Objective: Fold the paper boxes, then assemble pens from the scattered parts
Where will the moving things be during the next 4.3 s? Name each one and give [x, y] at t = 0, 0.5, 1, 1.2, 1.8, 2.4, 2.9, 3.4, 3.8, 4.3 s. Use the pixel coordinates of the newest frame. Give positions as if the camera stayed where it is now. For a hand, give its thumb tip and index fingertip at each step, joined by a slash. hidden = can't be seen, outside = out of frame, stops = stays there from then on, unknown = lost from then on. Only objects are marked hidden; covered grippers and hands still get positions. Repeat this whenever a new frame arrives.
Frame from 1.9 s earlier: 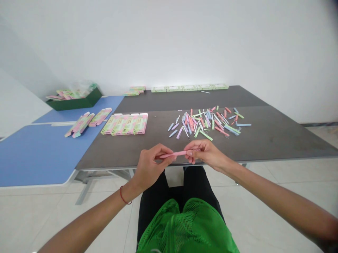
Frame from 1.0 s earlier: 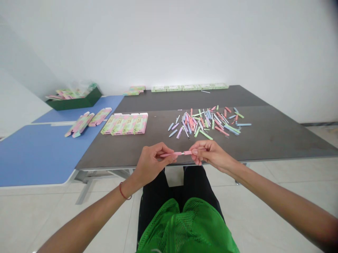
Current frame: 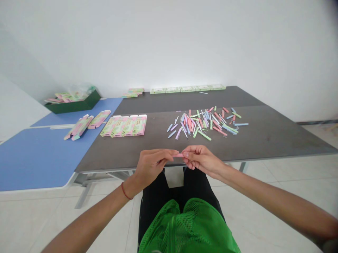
pink pen barrel: [183, 155] [182, 156] [183, 156] [184, 155] [183, 156] [182, 158] [184, 159] [182, 161] [179, 162] [178, 162]
left hand: [172, 156]/[174, 161] [175, 160]/[174, 144] [172, 160]/[171, 150] [171, 158]/[169, 157] [171, 158]/[169, 155] [169, 162]/[173, 160] [175, 158]/[168, 171] [173, 165]/[169, 171] [174, 163]/[168, 166] [173, 163]/[172, 159]
right hand: [183, 154]/[183, 156] [184, 157]/[183, 157] [184, 155]/[184, 156] [184, 156]/[185, 156] [183, 157]/[184, 157] [184, 156]/[184, 158] [184, 159]/[184, 160] [182, 161]/[183, 163] [179, 162]/[182, 168] [176, 160]/[185, 167]

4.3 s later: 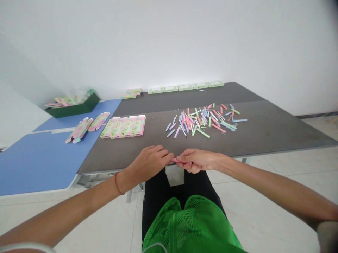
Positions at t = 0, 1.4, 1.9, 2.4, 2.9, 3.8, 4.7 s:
pink pen tip section with white refill: hidden hidden [170, 160] [161, 150] [161, 151] [162, 156] [166, 151]
pink pen barrel: [176, 160] [178, 158] [179, 161] [180, 150] [181, 149] [177, 150] [178, 150]
left hand: [172, 161]/[171, 157] [171, 160]/[176, 153] [173, 164]/[175, 161] [165, 153]/[167, 150] [165, 154]/[165, 150] [168, 157]/[170, 158] [168, 155]/[170, 150]
right hand: [175, 158]/[183, 165] [174, 157]/[184, 165] [177, 160]/[187, 168] [186, 142]/[179, 150] [190, 151]/[184, 146] [182, 151]/[182, 146] [180, 149]/[183, 154]

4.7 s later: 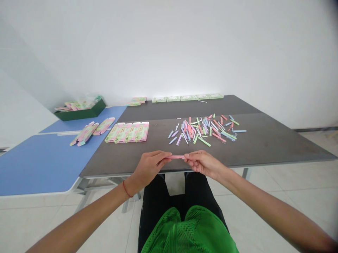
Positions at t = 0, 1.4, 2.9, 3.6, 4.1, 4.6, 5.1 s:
pink pen tip section with white refill: [170, 157] [171, 158] [171, 156] [169, 143] [164, 127] stops
pink pen barrel: [181, 157] [186, 148] [182, 157] [177, 138] [169, 123] stops
left hand: [172, 161]/[173, 157] [175, 161]/[176, 159] [175, 157]/[176, 156] [166, 145]/[163, 147] [164, 129]/[161, 130] [163, 125]/[159, 126] [159, 132]/[160, 134]
right hand: [183, 156]/[185, 160] [193, 145]/[192, 137] [186, 159]/[183, 158] [195, 144]/[194, 139] [203, 143]/[211, 152] stops

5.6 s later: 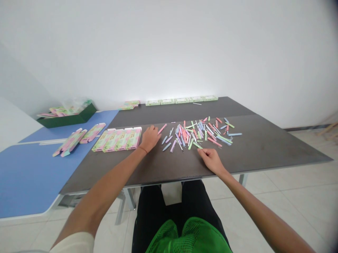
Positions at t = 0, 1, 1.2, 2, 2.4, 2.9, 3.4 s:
pink pen tip section with white refill: [159, 132] [165, 148] [167, 153] [167, 152] [168, 156] [175, 157] [176, 160]
pink pen barrel: [163, 127] [175, 152] [178, 153] [180, 152] [182, 155] [199, 153] [213, 154]
left hand: [159, 134]/[157, 133] [172, 153]/[167, 158] [174, 154]/[172, 151] [171, 154]/[170, 154] [171, 158]/[171, 158] [175, 158]/[175, 160] [177, 162]/[177, 164]
right hand: [198, 149]/[208, 157] [178, 152]/[175, 155] [178, 154]/[173, 154] [179, 148]/[180, 157] [184, 150]/[182, 154] [197, 156]/[195, 153] [212, 155]/[210, 154]

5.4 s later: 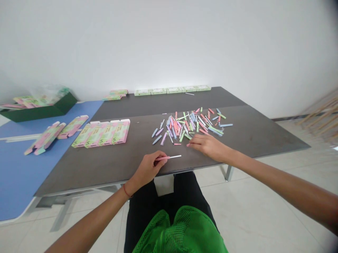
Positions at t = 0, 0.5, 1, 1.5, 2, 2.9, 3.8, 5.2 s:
pink pen barrel: [190, 145] [191, 144] [200, 144] [205, 150] [189, 172] [188, 153] [198, 143] [210, 144]
left hand: [166, 160]/[167, 160] [166, 160]/[167, 160] [165, 158]/[167, 158] [148, 158]/[151, 151] [180, 176]/[181, 172] [185, 163]/[185, 160] [185, 153]/[187, 152] [186, 153]/[186, 155]
right hand: [193, 146]/[188, 149] [190, 149]/[189, 146] [199, 148]/[199, 144] [208, 154]/[204, 150] [192, 179]/[188, 171] [190, 156]/[191, 144] [203, 140]/[204, 138] [215, 141]/[214, 139]

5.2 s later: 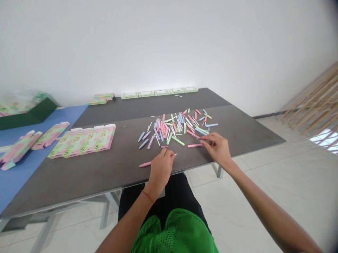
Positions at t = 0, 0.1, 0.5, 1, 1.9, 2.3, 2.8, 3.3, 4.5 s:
small pink pen plunger: [164, 147] [164, 147] hidden hidden [177, 152] [177, 154] [177, 155] [175, 156] [163, 160]
tiny white pen click piece: [176, 155] [181, 155] [179, 156] [186, 147] [182, 151] [181, 153] [181, 154] [180, 155] [166, 158]
left hand: [173, 155]/[173, 157] [177, 156]/[177, 158] [166, 150]/[166, 150] [167, 145]/[165, 147] [175, 155]/[177, 154] [175, 155]/[177, 155] [176, 158]/[176, 156] [173, 158]/[174, 155] [164, 165]/[165, 167]
right hand: [200, 141]/[199, 140] [191, 148]/[189, 146] [181, 156]/[180, 155] [188, 148]/[187, 147] [185, 152]/[184, 150] [184, 154]/[183, 152] [185, 153]/[182, 153] [183, 154]/[180, 155] [186, 134]/[186, 133]

